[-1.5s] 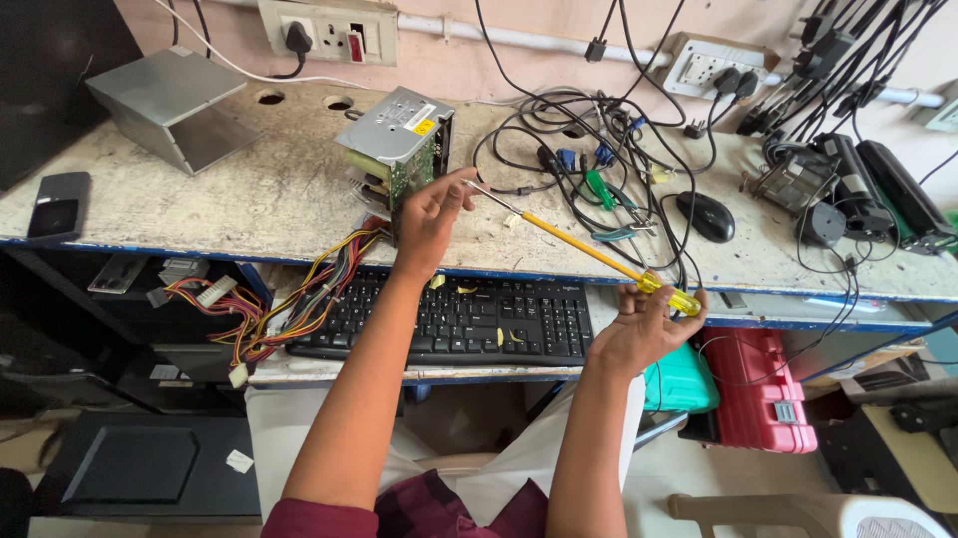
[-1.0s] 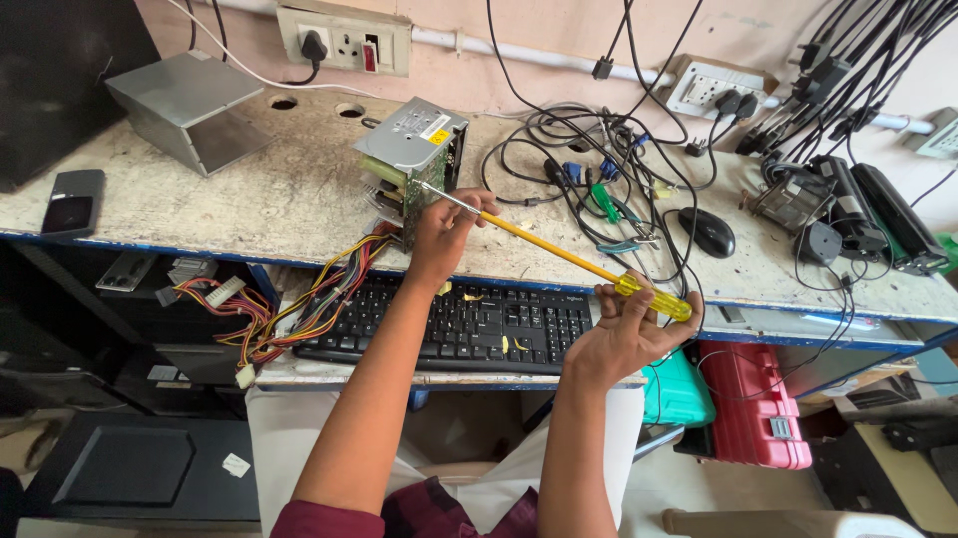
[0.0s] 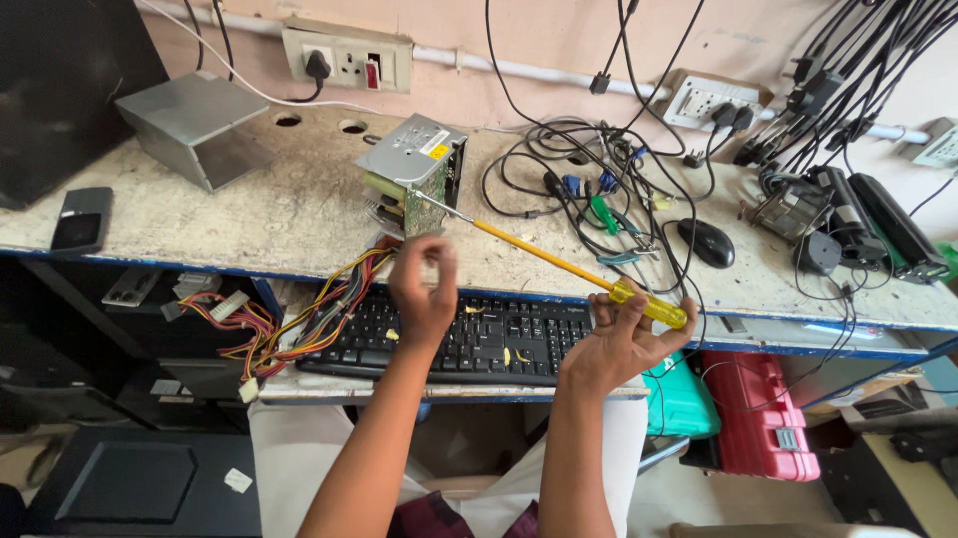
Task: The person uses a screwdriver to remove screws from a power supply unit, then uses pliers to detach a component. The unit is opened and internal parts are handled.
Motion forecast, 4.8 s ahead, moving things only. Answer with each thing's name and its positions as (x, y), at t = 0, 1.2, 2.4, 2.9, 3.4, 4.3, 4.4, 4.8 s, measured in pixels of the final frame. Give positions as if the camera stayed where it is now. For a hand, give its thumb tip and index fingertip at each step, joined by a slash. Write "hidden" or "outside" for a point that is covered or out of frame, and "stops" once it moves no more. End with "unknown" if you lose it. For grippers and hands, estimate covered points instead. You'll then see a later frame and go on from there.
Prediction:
left hand: (451, 250)/(447, 242) (441, 236)/(399, 192) (446, 238)/(401, 188) (444, 242)/(406, 192) (426, 221)/(400, 190) (429, 228)/(398, 183) stops
right hand: (646, 299)/(687, 300) (668, 305)/(713, 292) (682, 315)/(692, 301) (675, 312)/(655, 335) (559, 293)/(567, 284) (628, 306)/(639, 291) (637, 306)/(648, 291) (625, 298)/(638, 284)

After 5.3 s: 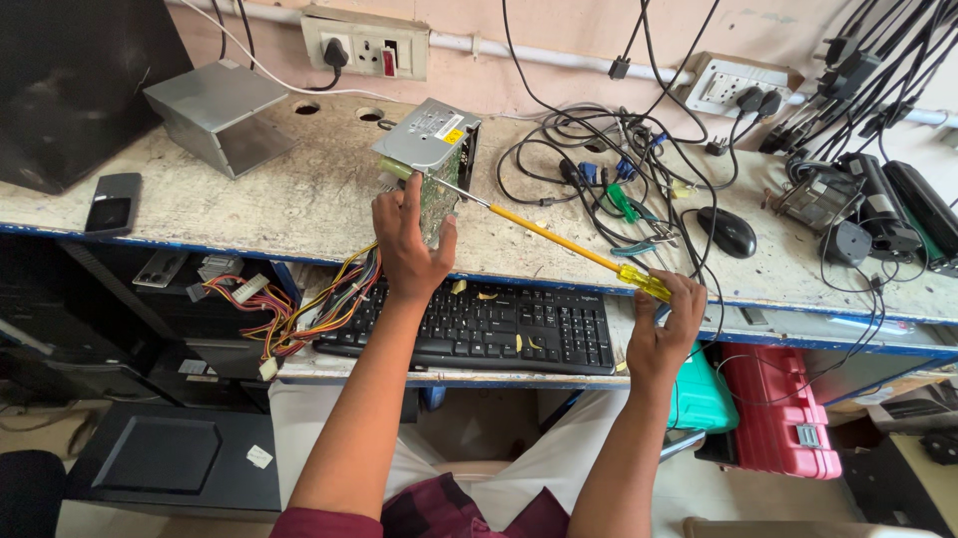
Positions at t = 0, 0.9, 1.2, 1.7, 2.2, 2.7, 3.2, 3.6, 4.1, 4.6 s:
long yellow screwdriver: (561, 239) (564, 257) (555, 257) (564, 254) (589, 247) (587, 241) (591, 245) (579, 251) (576, 245) (573, 235)
right hand: (638, 288)/(652, 275) (684, 319)/(709, 309) (678, 322)/(698, 322) (680, 328)/(704, 323) (720, 305)/(729, 307) (725, 286)/(711, 334) (706, 304)/(725, 290) (691, 323)/(690, 305) (671, 302)/(668, 270) (666, 282)/(653, 295)

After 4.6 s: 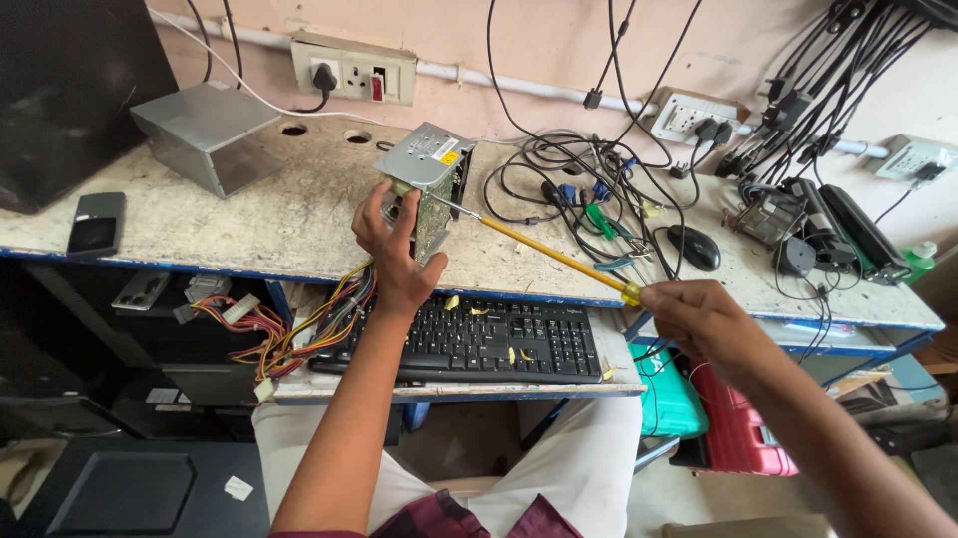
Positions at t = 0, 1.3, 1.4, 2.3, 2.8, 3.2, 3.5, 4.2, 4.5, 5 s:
long yellow screwdriver: (554, 253) (535, 262) (537, 262) (529, 265) (530, 258) (520, 273) (539, 257) (516, 275) (533, 265) (523, 266)
left hand: (440, 255)/(416, 194) (436, 256)/(411, 187) (436, 256)/(410, 188) (428, 257)/(407, 190) (422, 259)/(406, 190) (421, 257)/(403, 188) (420, 261)/(407, 193) (415, 257)/(400, 190) (417, 258)/(407, 196) (410, 255)/(404, 192)
right hand: (643, 295)/(630, 308) (607, 314)/(596, 291) (606, 301)/(586, 295) (601, 303)/(587, 289) (597, 316)/(600, 292) (583, 312)/(573, 331) (609, 310)/(615, 283) (583, 309)/(570, 332) (597, 322)/(616, 300) (585, 331)/(593, 304)

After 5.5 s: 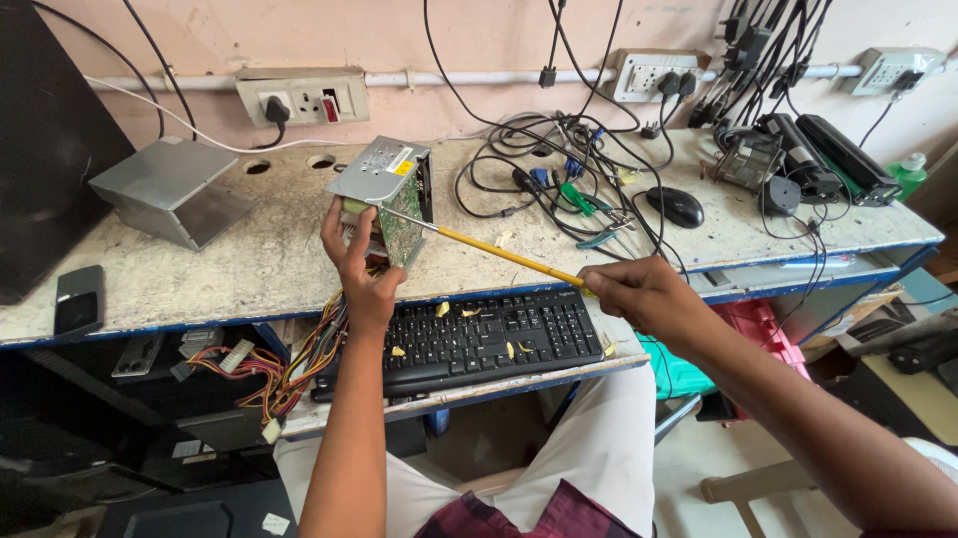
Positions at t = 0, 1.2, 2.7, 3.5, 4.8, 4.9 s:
long yellow screwdriver: (509, 256) (516, 255) (519, 263) (509, 262) (523, 257) (528, 263)
left hand: (397, 270)/(377, 208) (398, 270)/(377, 208) (402, 276)/(383, 215) (399, 276)/(374, 213) (407, 253)/(355, 209) (413, 247)/(332, 209)
right hand: (591, 282)/(578, 289) (591, 277)/(581, 300) (596, 288)/(584, 312) (583, 286)/(587, 289) (597, 278)/(599, 277) (601, 273)/(597, 277)

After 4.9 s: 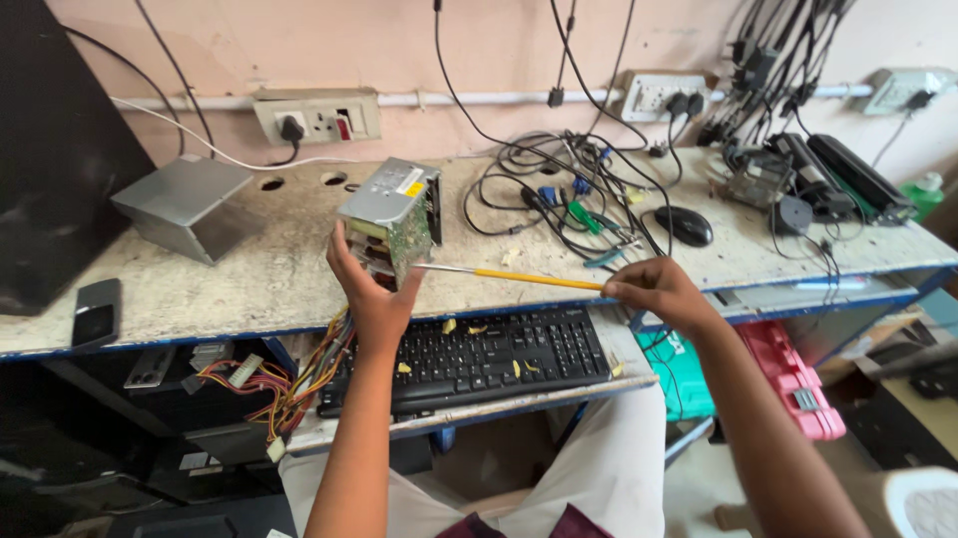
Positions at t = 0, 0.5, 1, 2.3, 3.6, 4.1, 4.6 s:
long yellow screwdriver: (536, 279) (517, 172) (517, 177) (460, 155) (462, 171) (457, 172) (450, 168)
open power supply unit with green circuit board and coloured wires: (392, 215) (372, 219) (369, 225) (373, 224) (378, 228) stops
left hand: (422, 263)/(343, 225) (383, 254)/(337, 213) (380, 258)/(341, 223) (371, 298)/(345, 265) (383, 283)/(365, 245) stops
right hand: (609, 290)/(606, 294) (563, 230)/(550, 242) (560, 230)/(551, 246) (454, 213)/(435, 224) (450, 207)/(436, 222) (448, 207)/(436, 224) (444, 214)/(434, 231)

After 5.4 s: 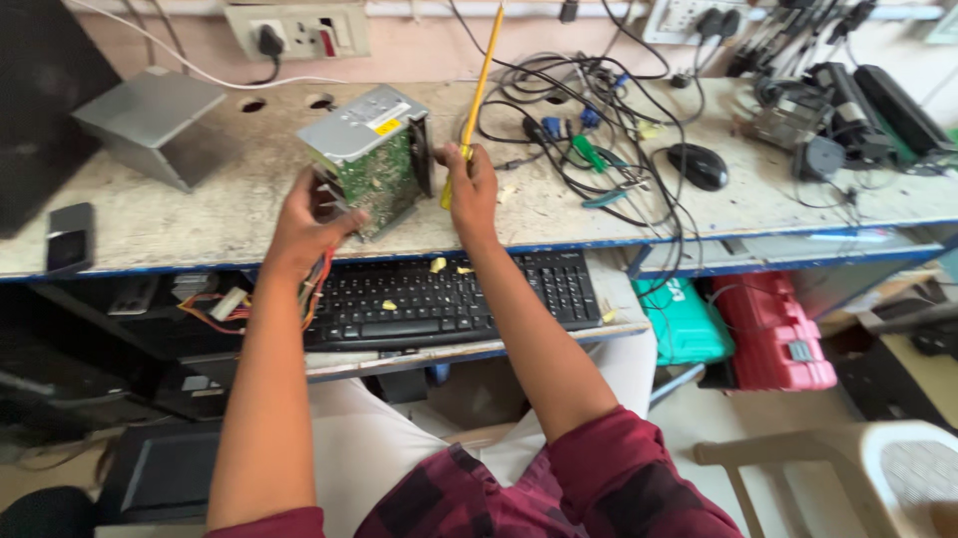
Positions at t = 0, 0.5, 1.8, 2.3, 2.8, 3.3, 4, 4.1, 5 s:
long yellow screwdriver: (476, 99) (604, 107) (622, 110) (586, 109) (570, 110) (571, 110) (603, 189) (568, 199) (505, 247)
left hand: (363, 215)/(339, 169) (315, 176)/(336, 168) (309, 173)/(334, 175) (312, 175)/(337, 177) (313, 174)/(336, 175) (310, 175)/(333, 175) (430, 273)/(436, 267) (450, 281)/(454, 272) (413, 268)/(424, 261)
right hand: (453, 146)/(447, 154) (573, 175)/(577, 176) (585, 186)/(584, 183) (567, 206)/(574, 187) (549, 215)/(578, 203) (558, 214)/(578, 201) (504, 278)/(535, 280) (476, 289)/(508, 292) (507, 341)/(506, 316)

